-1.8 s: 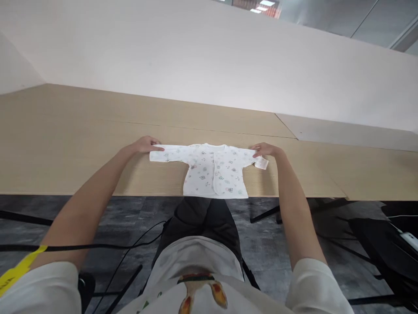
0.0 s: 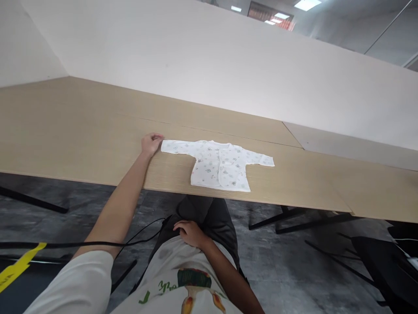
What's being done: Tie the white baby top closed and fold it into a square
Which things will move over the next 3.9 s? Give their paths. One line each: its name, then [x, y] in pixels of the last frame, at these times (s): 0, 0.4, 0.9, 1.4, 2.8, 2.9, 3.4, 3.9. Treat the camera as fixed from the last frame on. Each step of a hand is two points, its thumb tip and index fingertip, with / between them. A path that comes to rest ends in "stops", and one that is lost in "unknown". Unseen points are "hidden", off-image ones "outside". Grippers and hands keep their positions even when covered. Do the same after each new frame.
left hand: [166, 136]/[164, 138] [166, 135]/[164, 139] [166, 137]/[164, 138] [163, 139]/[162, 137] [218, 150]/[220, 151] [219, 150]/[221, 150] [220, 156]/[220, 158] [220, 157]/[220, 159]
right hand: [182, 231]/[172, 234] [181, 230]/[171, 233] [214, 229]/[187, 233] unknown

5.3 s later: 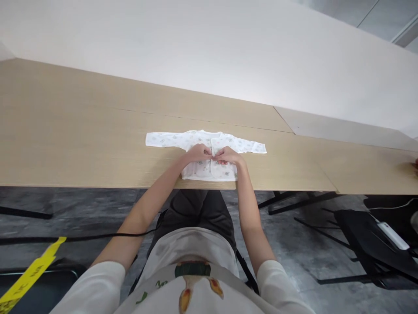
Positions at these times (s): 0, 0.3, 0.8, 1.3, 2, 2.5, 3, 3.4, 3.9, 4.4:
left hand: [212, 157]/[211, 159] [211, 158]/[210, 160] [213, 155]/[211, 159] [207, 138]/[209, 140] [207, 139]/[212, 139] [210, 139]/[213, 139] [211, 138]/[212, 138] [209, 139]/[212, 138] [210, 148]/[214, 148] [211, 148]/[214, 148]
right hand: [213, 161]/[217, 163] [214, 160]/[217, 162] [211, 158]/[216, 161] [217, 140]/[221, 148] [213, 141]/[214, 142] [216, 140]/[213, 140] [214, 140]/[213, 141] [215, 141]/[213, 143] [212, 143]/[216, 152] [216, 149]/[216, 149]

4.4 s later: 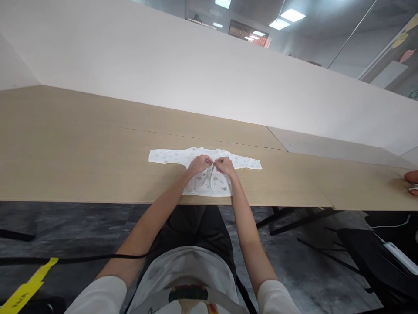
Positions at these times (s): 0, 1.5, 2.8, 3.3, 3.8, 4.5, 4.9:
left hand: [210, 164]/[213, 164] [209, 162]/[211, 160] [209, 163]/[212, 160] [205, 169]/[210, 171] [210, 174]/[212, 174] [211, 171]/[212, 170] [212, 170]/[210, 169]
right hand: [215, 164]/[215, 165] [214, 164]/[213, 165] [214, 164]/[215, 165] [209, 168]/[216, 172] [215, 173]/[218, 176] [214, 171]/[214, 172] [214, 174]/[214, 174]

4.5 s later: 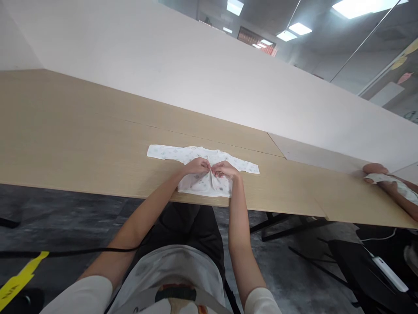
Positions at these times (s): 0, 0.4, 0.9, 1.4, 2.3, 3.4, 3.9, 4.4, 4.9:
left hand: [209, 171]/[210, 171] [210, 170]/[208, 169] [212, 170]/[212, 165] [207, 174]/[208, 171] [176, 144]/[172, 144] [138, 166]/[139, 154] [142, 175]/[146, 159] [134, 165]/[137, 150] [171, 153]/[169, 141]
right hand: [211, 171]/[212, 173] [211, 175]/[211, 175] [209, 174]/[210, 175] [211, 173]/[212, 175] [244, 159]/[245, 161] [262, 188]/[260, 186] [227, 170]/[225, 162] [193, 179]/[192, 169] [162, 267]/[144, 264]

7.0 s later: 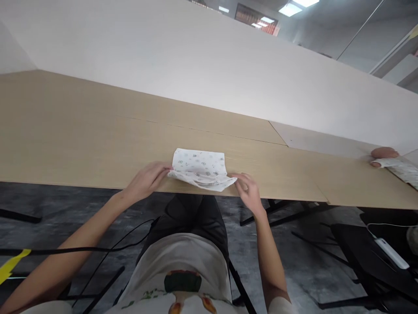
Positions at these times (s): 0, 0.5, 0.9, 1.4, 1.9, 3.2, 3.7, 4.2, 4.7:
white patterned baby top: [200, 168] [199, 164] [200, 163] [200, 163] [200, 163] [199, 157] [210, 136] [202, 173] [204, 171]
left hand: [168, 172]/[172, 172] [177, 148]/[180, 150] [172, 153]/[175, 149] [169, 149]/[173, 148] [172, 150]/[174, 150] [179, 141]/[178, 142] [177, 87]/[173, 75] [170, 150]/[166, 145] [172, 140]/[171, 139]
right hand: [237, 182]/[230, 178] [224, 158]/[222, 156] [230, 155]/[228, 156] [236, 157]/[232, 151] [232, 156]/[226, 153] [229, 145]/[227, 147] [258, 108]/[260, 112] [239, 161]/[239, 157] [244, 151]/[240, 150]

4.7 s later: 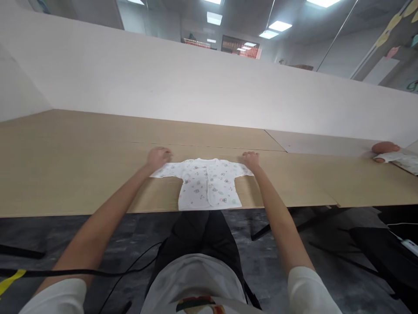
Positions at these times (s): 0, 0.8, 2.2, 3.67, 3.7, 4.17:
left hand: [175, 158]/[174, 157] [209, 165]/[209, 165] [210, 170]/[209, 173] [208, 182]/[208, 184] stops
right hand: [244, 161]/[241, 160] [213, 165]/[208, 164] [213, 175]/[211, 169] [212, 185]/[216, 186] stops

